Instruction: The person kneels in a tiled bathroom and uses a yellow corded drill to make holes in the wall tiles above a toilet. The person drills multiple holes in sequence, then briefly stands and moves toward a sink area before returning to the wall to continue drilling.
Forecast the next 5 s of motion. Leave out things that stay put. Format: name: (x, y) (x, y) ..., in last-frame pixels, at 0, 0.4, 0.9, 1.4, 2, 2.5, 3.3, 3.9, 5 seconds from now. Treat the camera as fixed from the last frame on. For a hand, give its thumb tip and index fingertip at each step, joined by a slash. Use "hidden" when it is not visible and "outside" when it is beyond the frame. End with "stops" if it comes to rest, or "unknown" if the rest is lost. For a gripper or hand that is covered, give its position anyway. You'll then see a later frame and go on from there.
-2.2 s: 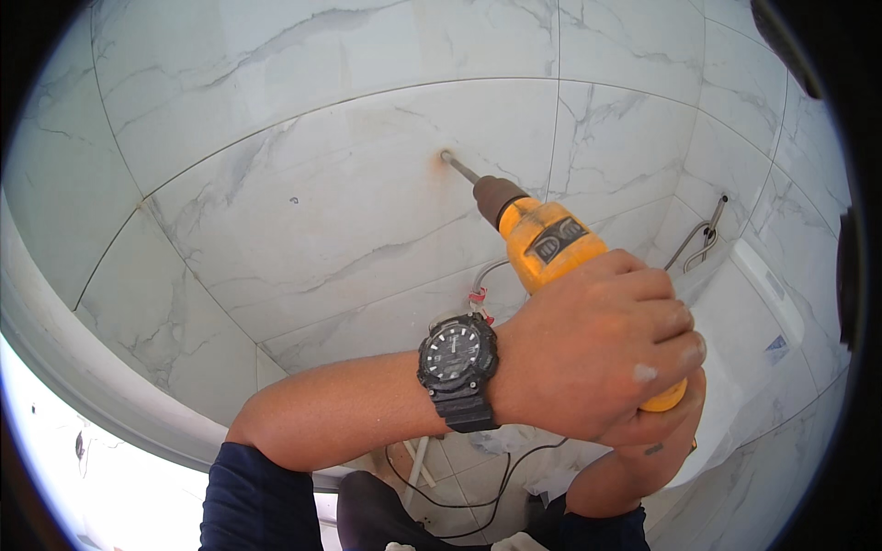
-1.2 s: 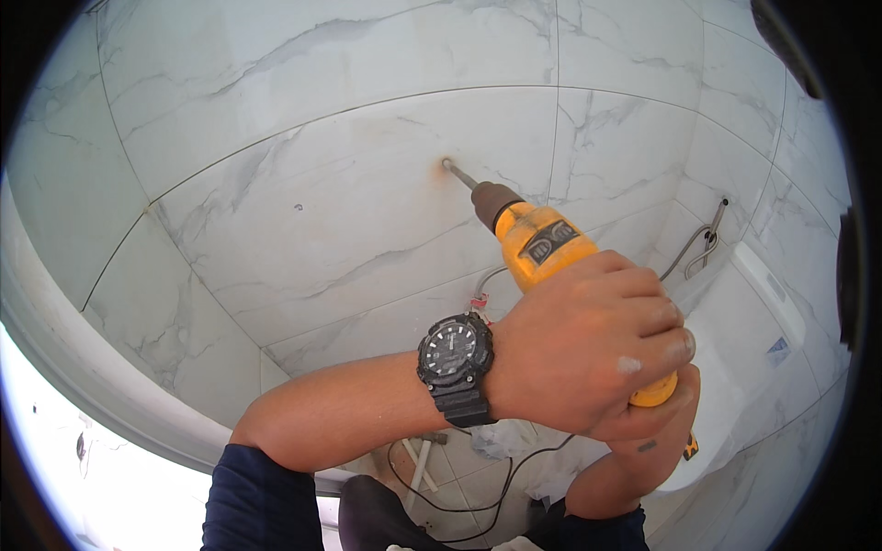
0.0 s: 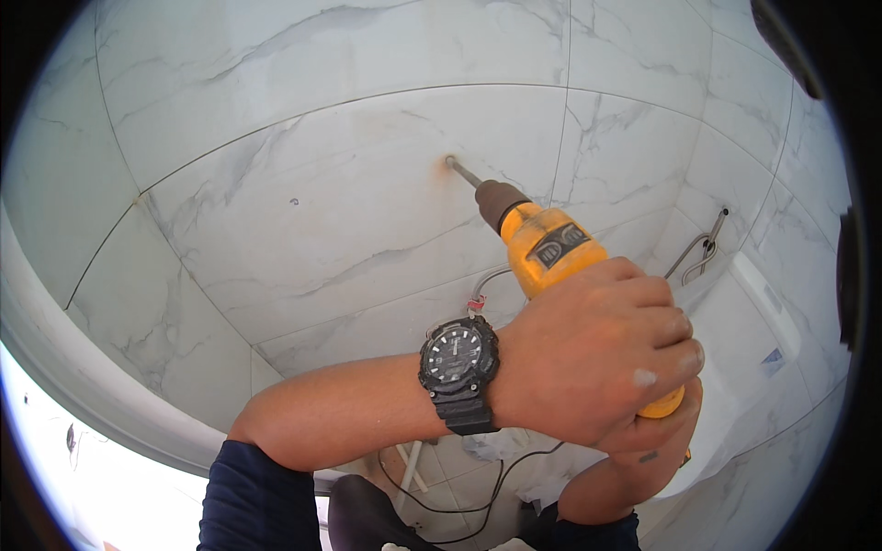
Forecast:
left hand: (667, 410)/(675, 365) (663, 413)/(672, 365) (664, 414)/(672, 367) (661, 412)/(671, 364) (662, 409)/(670, 362) (665, 405)/(669, 362) (665, 403)/(667, 363) (648, 390)/(656, 353) (673, 390)/(665, 351)

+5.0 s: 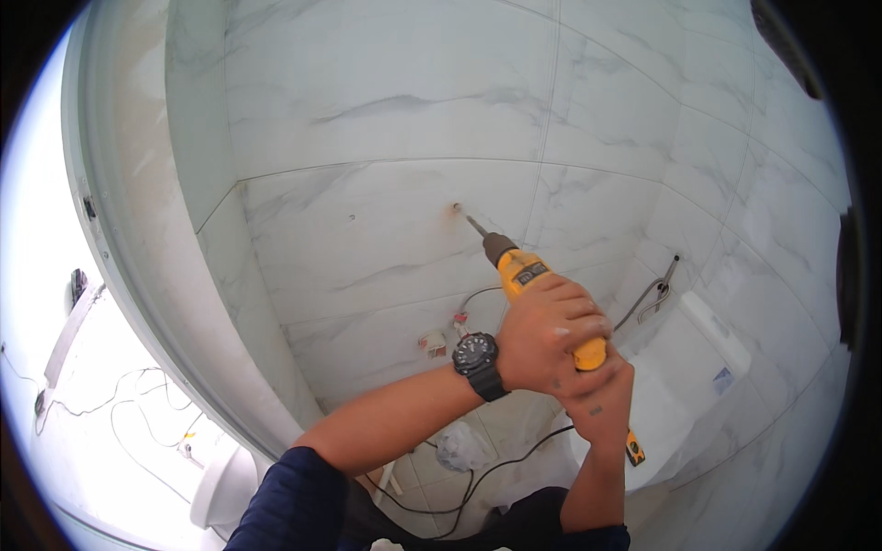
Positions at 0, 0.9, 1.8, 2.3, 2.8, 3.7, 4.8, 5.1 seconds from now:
yellow corded drill: (529, 278) (405, 313) (402, 314) (411, 320) (406, 316) (392, 311) (393, 323) (393, 312)
left hand: (608, 363)/(599, 336) (497, 423)/(494, 388) (490, 432)/(486, 392) (484, 441)/(485, 396) (483, 443)/(484, 391) (478, 433)/(474, 388) (474, 440)/(470, 398) (470, 430)/(472, 389)
right hand: (552, 371)/(575, 344) (447, 436)/(470, 384) (437, 425)/(466, 379) (443, 439)/(470, 398) (435, 440)/(462, 398) (417, 439)/(455, 369) (418, 443)/(457, 382) (415, 434)/(457, 362)

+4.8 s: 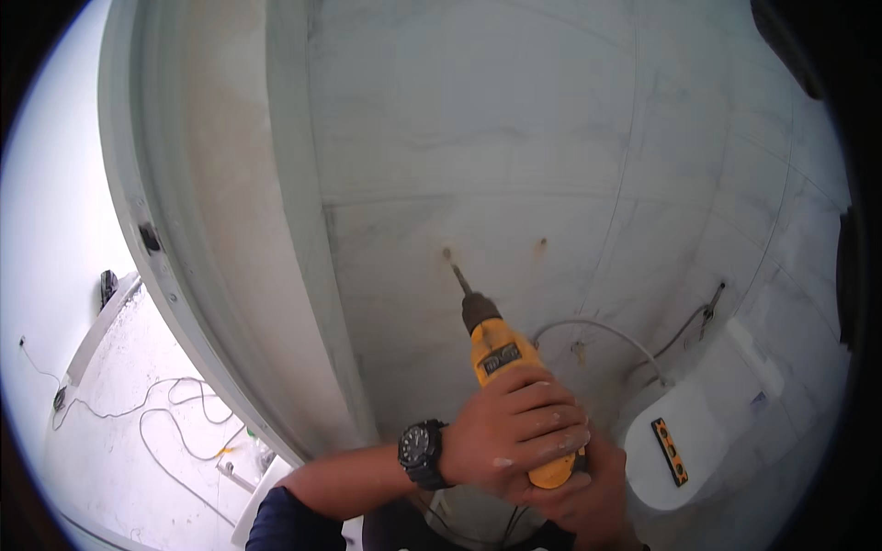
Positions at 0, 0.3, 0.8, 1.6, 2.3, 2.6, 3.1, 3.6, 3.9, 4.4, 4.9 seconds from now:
right hand: (525, 473)/(557, 414) (523, 466)/(560, 396) (519, 470)/(558, 400) (524, 462)/(556, 401) (521, 461)/(553, 401) (518, 461)/(551, 402) (519, 462)/(553, 399) (505, 474)/(540, 411) (509, 470)/(539, 413) (511, 484)/(548, 408) (515, 477)/(549, 405)

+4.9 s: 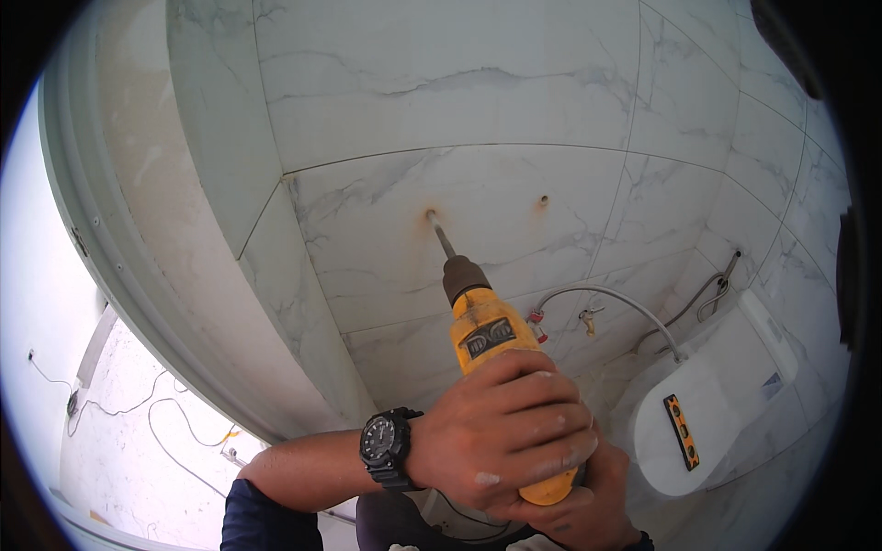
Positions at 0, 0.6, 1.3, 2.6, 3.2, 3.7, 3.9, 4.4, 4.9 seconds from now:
left hand: (580, 492)/(591, 440) (580, 491)/(588, 437) (554, 487)/(574, 434) (572, 482)/(583, 433) (577, 476)/(584, 430) (576, 473)/(582, 429) (578, 474)/(588, 425) (580, 472)/(587, 424) (582, 464)/(586, 426)
right hand: (504, 490)/(547, 404) (497, 498)/(544, 407) (491, 493)/(551, 389) (489, 498)/(553, 391) (494, 488)/(552, 389) (497, 482)/(550, 392) (501, 475)/(549, 391) (509, 460)/(545, 395) (505, 457)/(543, 396)

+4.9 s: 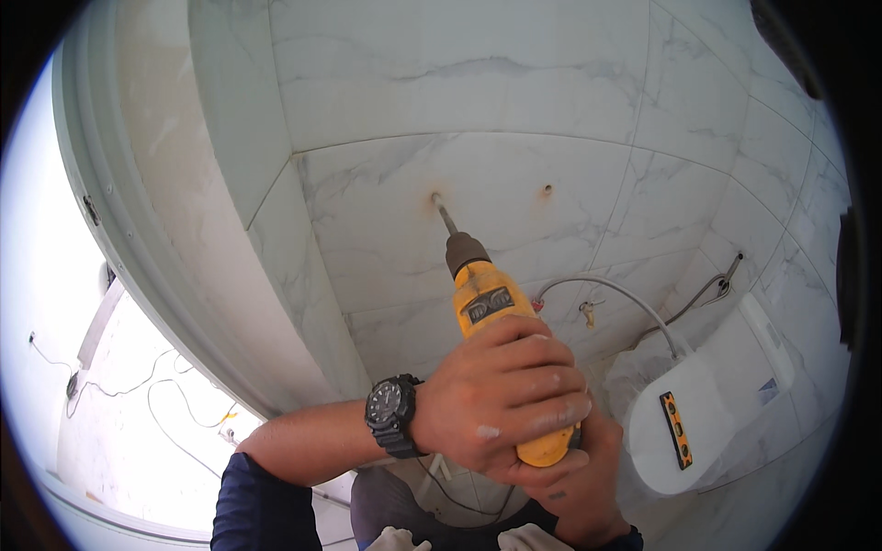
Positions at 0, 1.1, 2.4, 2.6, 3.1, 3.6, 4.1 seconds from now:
right hand: (501, 438)/(540, 379) (496, 445)/(534, 378) (504, 433)/(540, 370) (505, 430)/(540, 370) (506, 425)/(541, 364) (506, 425)/(543, 367) (502, 423)/(542, 359)

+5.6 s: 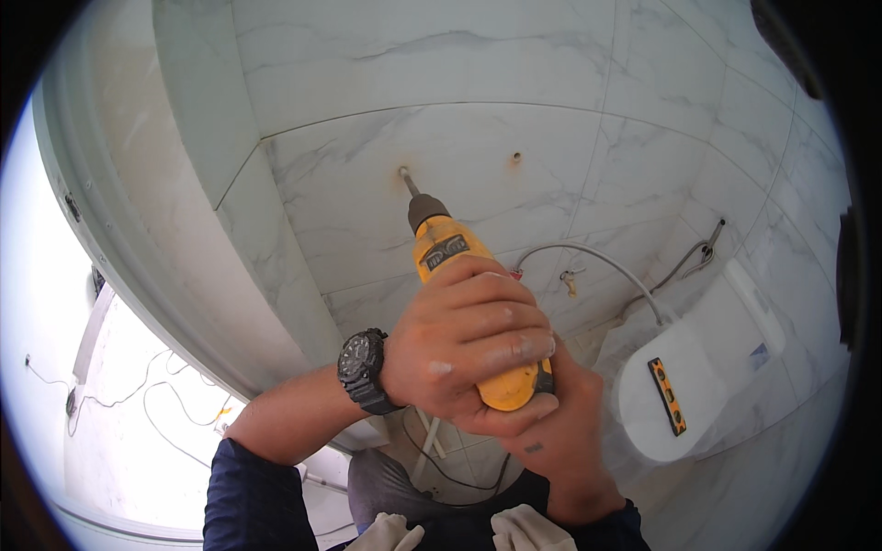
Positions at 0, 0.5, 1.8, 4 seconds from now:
yellow corded drill: (449, 252) (452, 259) (450, 253) (456, 299)
right hand: (482, 388)/(516, 323) (487, 387)/(514, 336) (475, 392)/(506, 324) (431, 362)/(442, 360)

